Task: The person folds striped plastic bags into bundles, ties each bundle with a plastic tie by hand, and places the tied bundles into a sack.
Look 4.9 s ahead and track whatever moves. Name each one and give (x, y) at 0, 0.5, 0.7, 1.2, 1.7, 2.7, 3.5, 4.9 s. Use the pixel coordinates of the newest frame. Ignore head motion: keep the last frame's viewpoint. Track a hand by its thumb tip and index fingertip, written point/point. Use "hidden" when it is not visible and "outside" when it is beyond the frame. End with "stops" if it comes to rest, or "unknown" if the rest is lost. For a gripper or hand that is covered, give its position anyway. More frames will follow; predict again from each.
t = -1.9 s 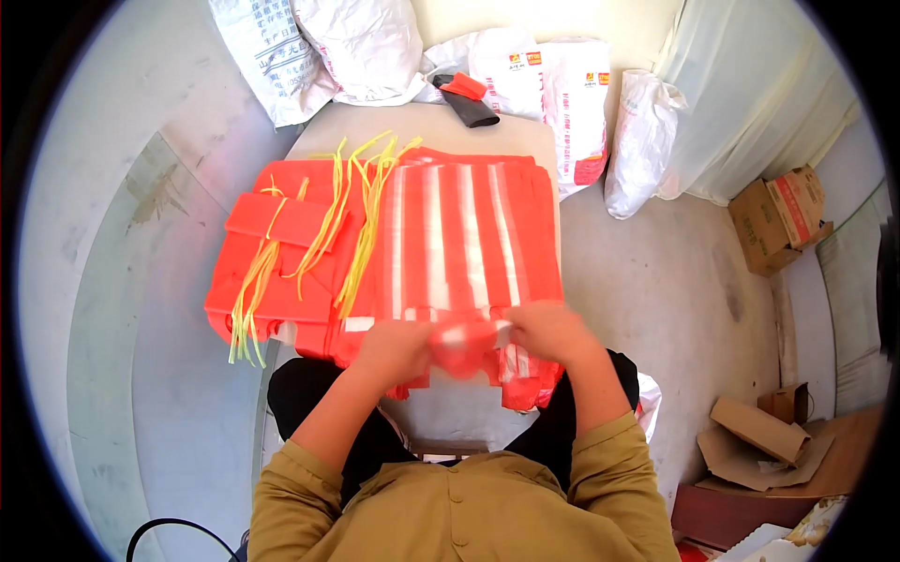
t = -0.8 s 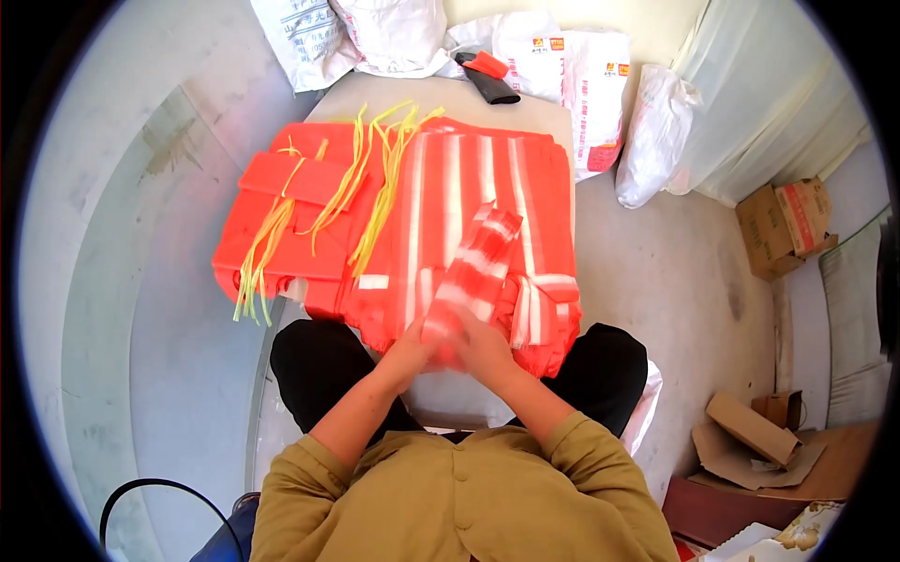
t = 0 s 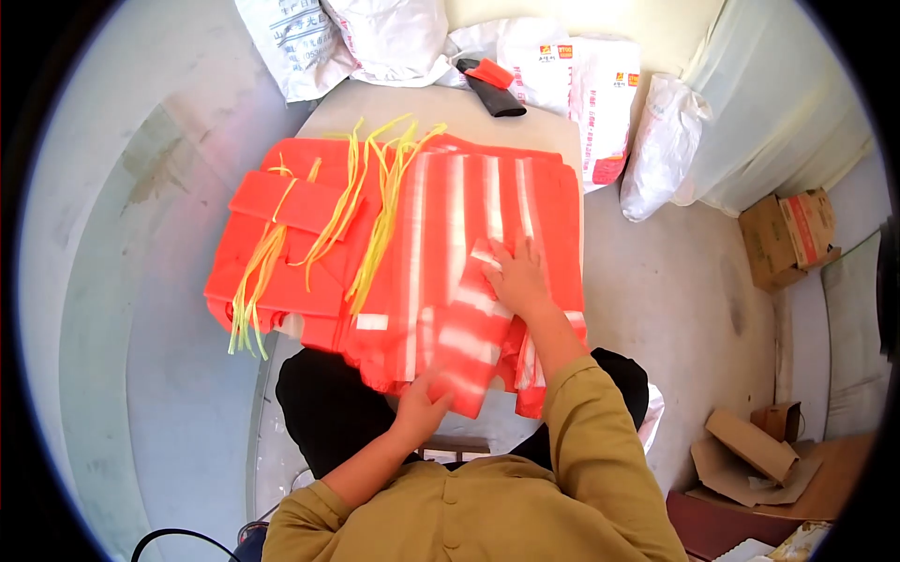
yellow plastic tie: hidden hidden hidden hidden hidden (391, 280) (517, 317) (523, 301)
left hand: (447, 397)/(442, 358) (453, 397)/(447, 359) (459, 399)/(448, 358) (456, 403)/(428, 349) (360, 303)/(353, 300) (447, 358)/(451, 347) (442, 346)/(442, 325) (504, 312)/(507, 308)
right hand: (491, 264)/(497, 241) (486, 337)/(500, 297) (481, 379)/(512, 337) (467, 393)/(509, 349) (470, 395)/(507, 353) (468, 380)/(465, 355) (543, 312)/(541, 301) (532, 291)/(516, 294)

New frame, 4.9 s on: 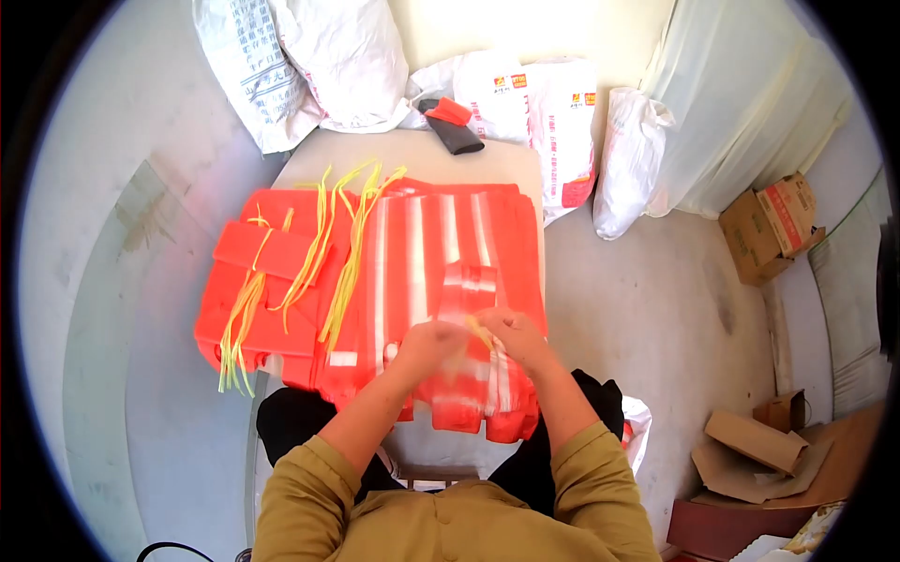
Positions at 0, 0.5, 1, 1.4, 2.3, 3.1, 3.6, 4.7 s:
yellow plastic tie: (477, 330) (450, 326) (453, 321) (450, 327) (466, 335) (457, 335) (487, 324) (483, 334)
left hand: (461, 342)/(464, 338) (462, 335)/(464, 334) (468, 331)/(463, 339) (470, 330)/(469, 335) (450, 326)/(447, 333) (448, 326)/(447, 331) (479, 332)/(480, 319) (476, 345)/(471, 343)
right hand: (483, 320)/(469, 324) (478, 327)/(468, 325) (480, 341)/(473, 327) (481, 339)/(475, 328) (519, 350)/(519, 353) (487, 340)/(487, 346) (482, 339)/(479, 338) (488, 343)/(487, 331)

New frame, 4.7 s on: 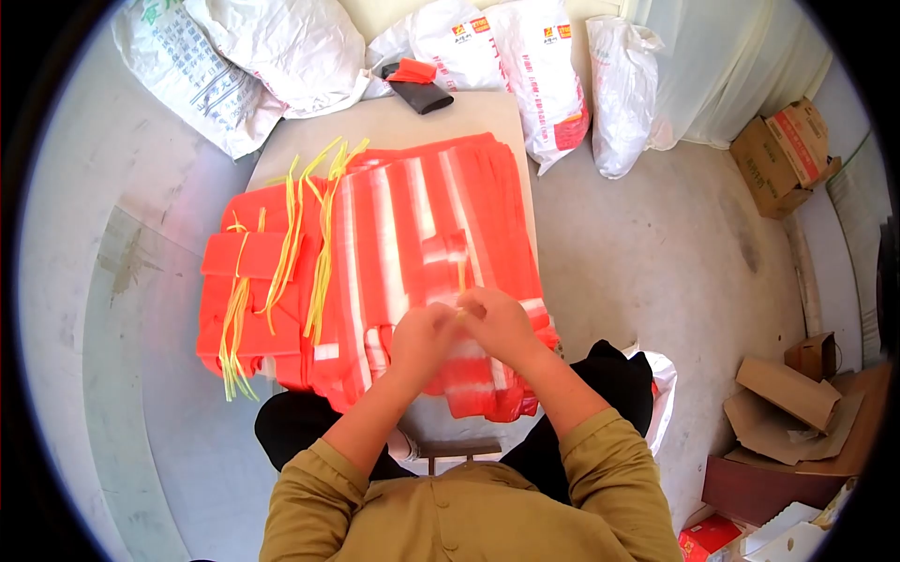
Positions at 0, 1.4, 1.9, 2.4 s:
folded bundle of red-and-white striped plastic bags: (458, 330) (423, 358) (443, 374) (490, 370)
yellow plastic tie: (461, 308) (421, 359) (437, 376) (496, 373)
left hand: (454, 321)/(450, 319) (419, 381)/(426, 363) (442, 425)/(428, 390) (483, 469)/(484, 427)
right hand: (467, 318)/(465, 304) (452, 342)/(452, 307) (445, 374)/(456, 336) (498, 414)/(530, 354)

